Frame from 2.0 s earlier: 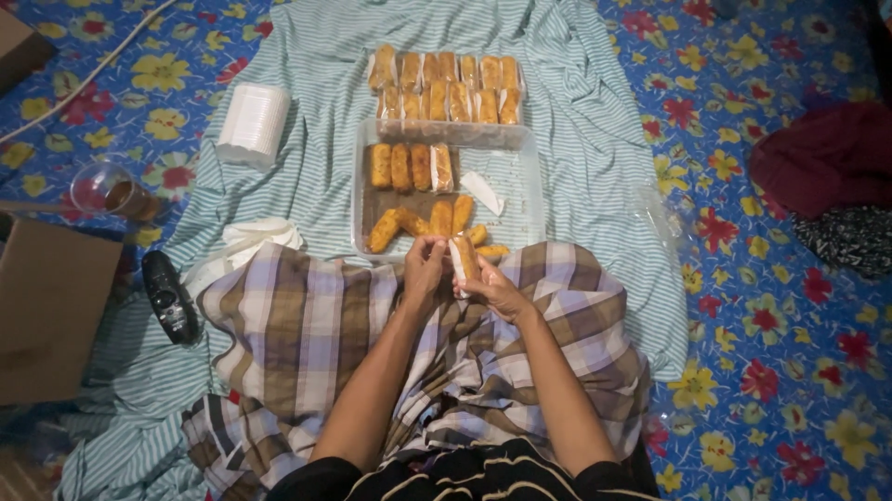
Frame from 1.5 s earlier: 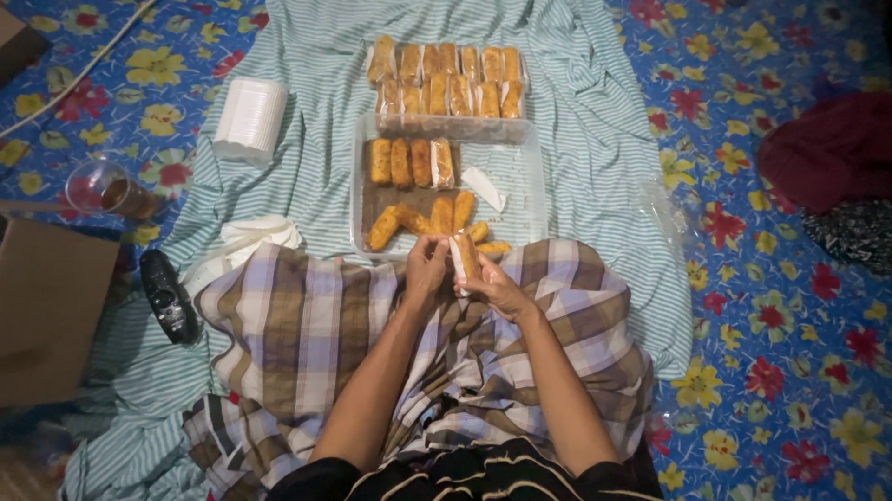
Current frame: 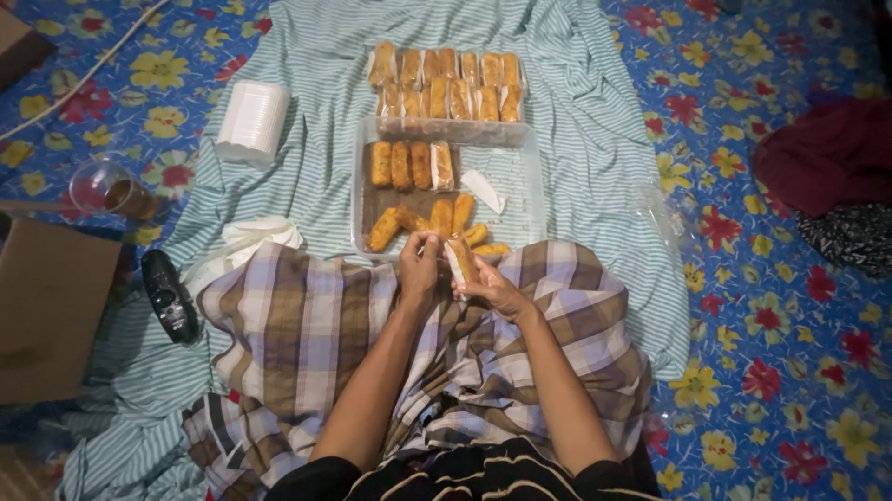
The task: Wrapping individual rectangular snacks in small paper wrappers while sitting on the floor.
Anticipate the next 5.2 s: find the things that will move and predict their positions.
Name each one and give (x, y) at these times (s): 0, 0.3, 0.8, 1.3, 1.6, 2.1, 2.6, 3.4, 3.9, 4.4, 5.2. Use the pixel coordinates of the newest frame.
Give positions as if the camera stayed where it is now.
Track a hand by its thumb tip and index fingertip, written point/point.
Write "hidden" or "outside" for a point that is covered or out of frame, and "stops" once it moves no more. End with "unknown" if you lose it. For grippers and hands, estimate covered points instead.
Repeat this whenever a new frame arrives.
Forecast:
breaded snack in white paper and clear wrapper: (461, 262) (461, 263) (460, 261) (459, 260) (460, 261) (461, 262) (462, 263) (476, 254) (497, 237) (477, 231) (472, 201)
left hand: (436, 240)/(439, 236) (440, 242)/(442, 236) (436, 238)/(439, 236) (438, 236)/(441, 231) (440, 237)/(443, 234) (440, 240)/(443, 237) (439, 243)/(444, 241) (445, 241)/(447, 239) (471, 250)/(463, 240) (479, 259)/(465, 241) (463, 252)/(455, 240)
right hand: (455, 288)/(454, 254) (456, 288)/(454, 253) (456, 289)/(453, 255) (455, 288)/(453, 254) (455, 287)/(454, 253) (454, 287)/(454, 254) (455, 289)/(456, 256) (470, 274)/(471, 245) (489, 246)/(495, 233) (470, 237)/(475, 220) (473, 204)/(472, 196)

